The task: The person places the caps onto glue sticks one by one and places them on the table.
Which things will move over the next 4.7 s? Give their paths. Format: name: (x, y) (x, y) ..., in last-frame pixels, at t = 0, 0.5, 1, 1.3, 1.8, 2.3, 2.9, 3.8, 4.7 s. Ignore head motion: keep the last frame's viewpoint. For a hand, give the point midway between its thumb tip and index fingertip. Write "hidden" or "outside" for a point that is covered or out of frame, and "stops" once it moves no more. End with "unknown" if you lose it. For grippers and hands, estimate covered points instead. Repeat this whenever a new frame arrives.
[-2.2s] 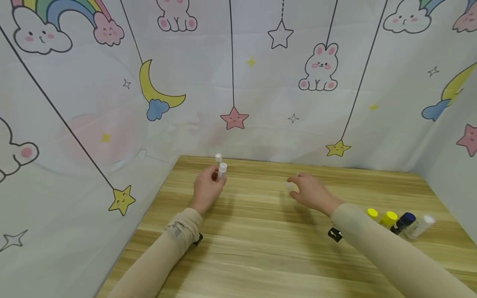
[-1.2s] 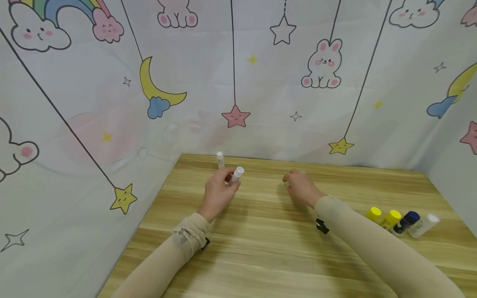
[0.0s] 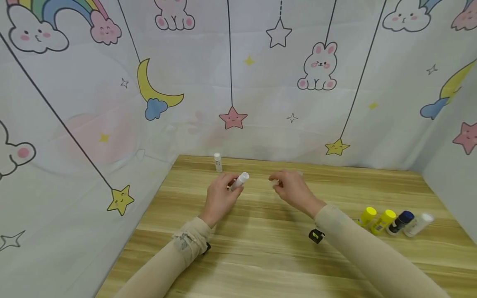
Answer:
small white glue stick: (240, 181) (243, 183) (246, 184) (247, 186) (248, 187) (250, 188) (251, 188) (252, 189) (254, 190)
clear plastic cap: (275, 182) (273, 182) (268, 180) (265, 180) (264, 180) (262, 181) (262, 182) (262, 184) (264, 186)
left hand: (238, 183) (242, 183) (243, 186) (245, 187) (246, 189) (247, 189) (247, 190) (249, 191) (252, 192)
right hand: (266, 183) (265, 182) (261, 180) (259, 179) (257, 179) (255, 180) (255, 181) stops

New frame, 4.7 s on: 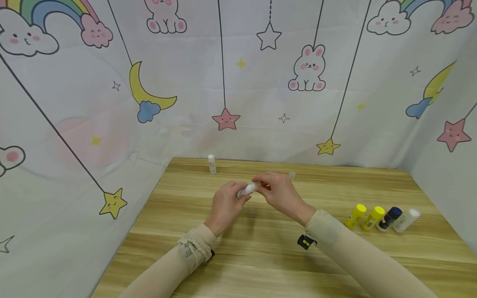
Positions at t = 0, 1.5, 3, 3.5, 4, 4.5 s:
small white glue stick: (247, 190) (269, 207) (330, 216) (338, 217) stops
clear plastic cap: (256, 185) (279, 198) (335, 206) (343, 208) stops
left hand: (246, 192) (230, 169) (209, 157) (213, 163) stops
right hand: (249, 185) (271, 198) (327, 206) (332, 208) stops

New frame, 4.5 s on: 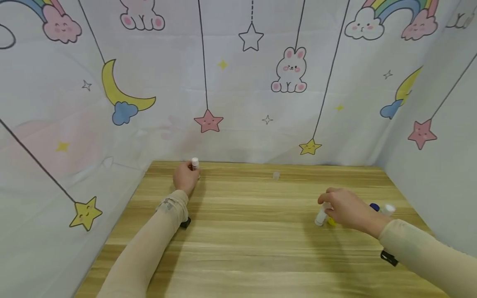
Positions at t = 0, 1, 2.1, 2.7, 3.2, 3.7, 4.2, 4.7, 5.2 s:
small white glue stick: (322, 215) (336, 220) stops
small white glue stick: (195, 165) (197, 167) (210, 171) (218, 175) (219, 178) (220, 180) (223, 183) stops
clear plastic cap: (276, 175) (276, 175) (276, 175) hidden hidden hidden hidden (253, 176) (249, 176)
left hand: (196, 167) (196, 168) (208, 173) (216, 177) (218, 180) (219, 182) stops
right hand: (316, 207) (284, 186) (266, 170) (266, 170) (265, 175) (262, 179) (256, 179) (246, 177) (241, 177)

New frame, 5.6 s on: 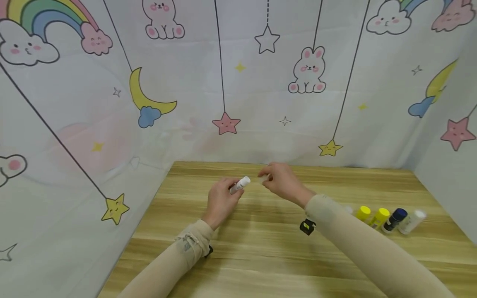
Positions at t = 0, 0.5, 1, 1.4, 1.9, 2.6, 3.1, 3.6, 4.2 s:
small white glue stick: (240, 185) (242, 186) (244, 188) (245, 190) (244, 190) (247, 192) (247, 192) (249, 193) (252, 196)
clear plastic cap: (263, 179) (261, 180) (258, 182) (258, 183) (257, 185) (257, 187) (256, 188) (257, 190) (262, 190)
left hand: (239, 185) (240, 187) (242, 188) (244, 190) (244, 191) (246, 193) (246, 194) (247, 194) (250, 194)
right hand: (256, 180) (254, 180) (250, 183) (250, 184) (249, 184) (248, 188) (248, 189) (248, 189) (252, 190)

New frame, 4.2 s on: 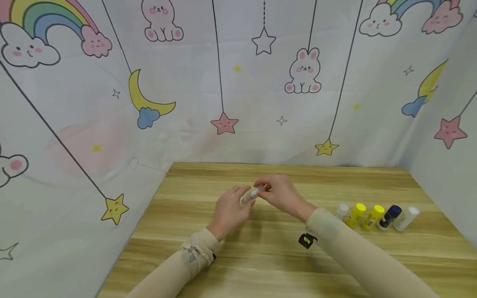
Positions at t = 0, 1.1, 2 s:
small white glue stick: (250, 195) (290, 208) (317, 213)
clear plastic cap: (260, 189) (295, 198) (321, 203)
right hand: (251, 189) (285, 200) (311, 204)

